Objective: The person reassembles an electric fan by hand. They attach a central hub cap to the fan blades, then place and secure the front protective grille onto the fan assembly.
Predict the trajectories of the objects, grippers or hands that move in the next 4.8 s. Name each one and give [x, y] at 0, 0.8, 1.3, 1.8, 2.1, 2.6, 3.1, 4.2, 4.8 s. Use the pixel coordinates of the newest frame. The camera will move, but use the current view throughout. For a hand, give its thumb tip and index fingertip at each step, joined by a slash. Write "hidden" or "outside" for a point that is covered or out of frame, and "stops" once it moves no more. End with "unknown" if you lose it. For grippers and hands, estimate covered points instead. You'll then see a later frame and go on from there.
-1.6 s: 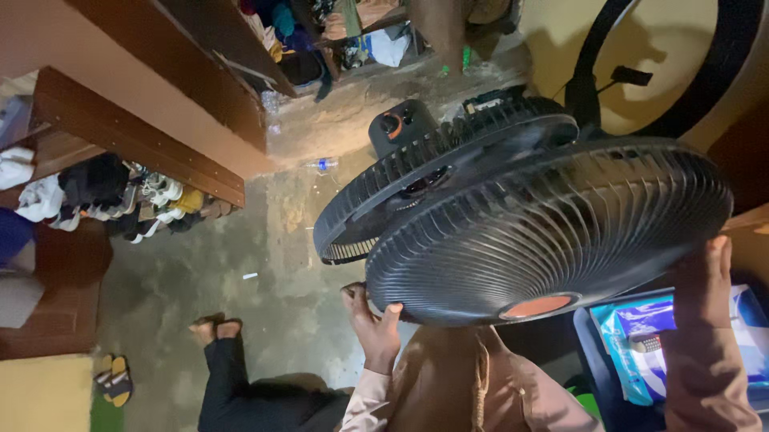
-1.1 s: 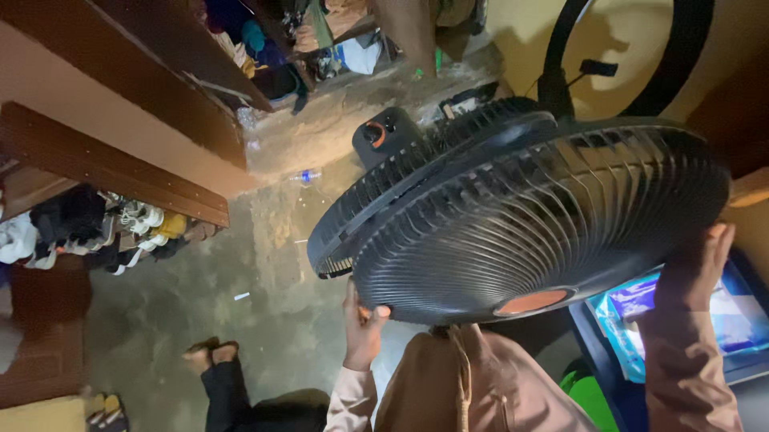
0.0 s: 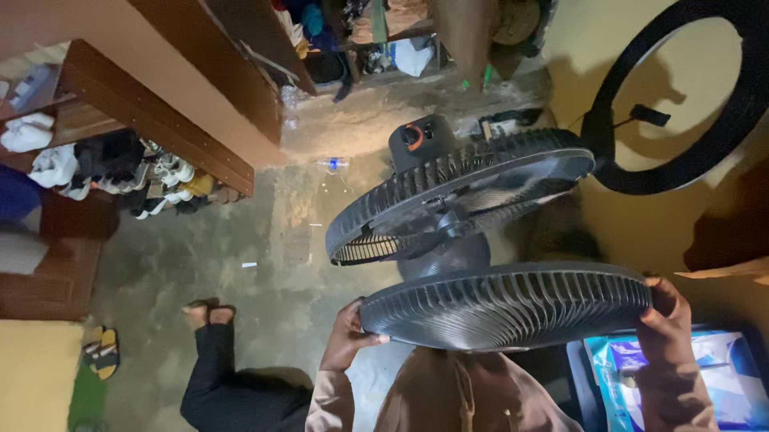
black front fan grille: [505, 310] [500, 258] [475, 242] [468, 240] [472, 238] [479, 237] [473, 226] [461, 227] [472, 224]
left hand: [390, 339]/[383, 306] [384, 322]/[363, 285] [370, 301]/[329, 274] [362, 297]/[323, 273] [370, 295]/[327, 268] [375, 296]/[329, 268] [373, 287]/[327, 262] [359, 290]/[320, 258] [402, 282]/[343, 209]
right hand: [645, 309]/[639, 288] [624, 254]/[621, 212] [586, 246]/[603, 198] [576, 239]/[586, 198] [577, 236]/[588, 192] [585, 234]/[590, 198] [577, 213]/[587, 184] [582, 211]/[575, 164] [582, 212]/[568, 164]

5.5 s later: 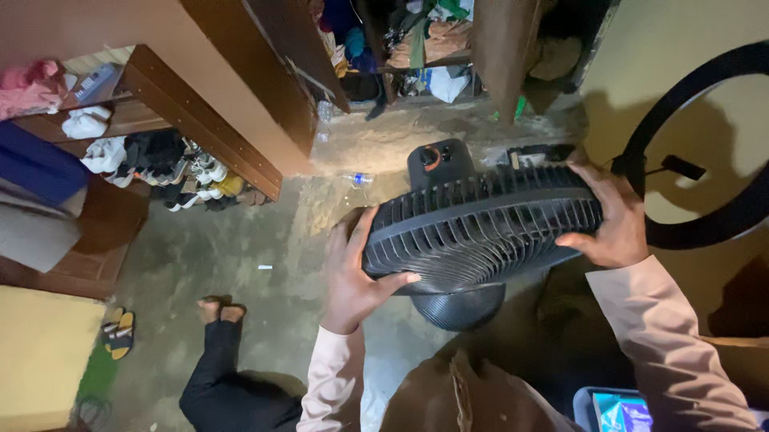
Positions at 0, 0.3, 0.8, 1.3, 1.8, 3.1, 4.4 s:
black front fan grille: [481, 242] [469, 242] [477, 251] [479, 249] [476, 254] [469, 263] [467, 256]
left hand: [418, 279]/[374, 207] [376, 280]/[327, 223] [352, 294]/[332, 240] [328, 271]/[343, 252] [349, 262]/[356, 247] [374, 265]/[400, 253] [375, 277]/[353, 210]
right hand: [550, 240]/[576, 158] [583, 241]/[587, 172] [653, 200]/[625, 202] [603, 220]/[592, 208] [590, 224]/[569, 215] [534, 225]/[516, 217] [586, 235]/[568, 180]

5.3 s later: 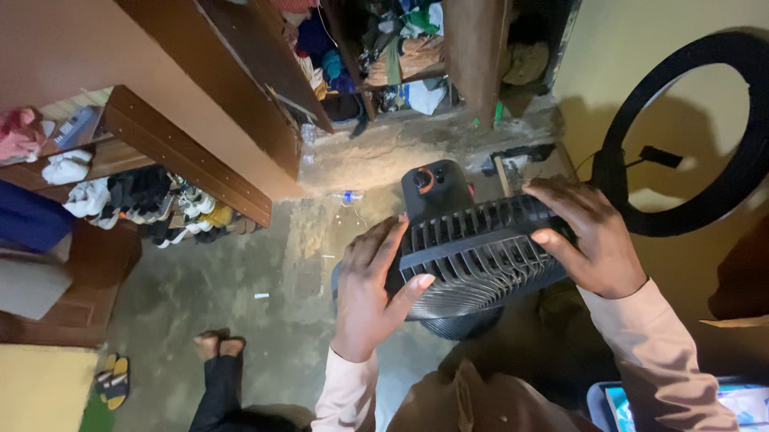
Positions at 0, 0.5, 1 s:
left hand: [432, 275]/[402, 219] outside/[537, 406] outside/[597, 413]

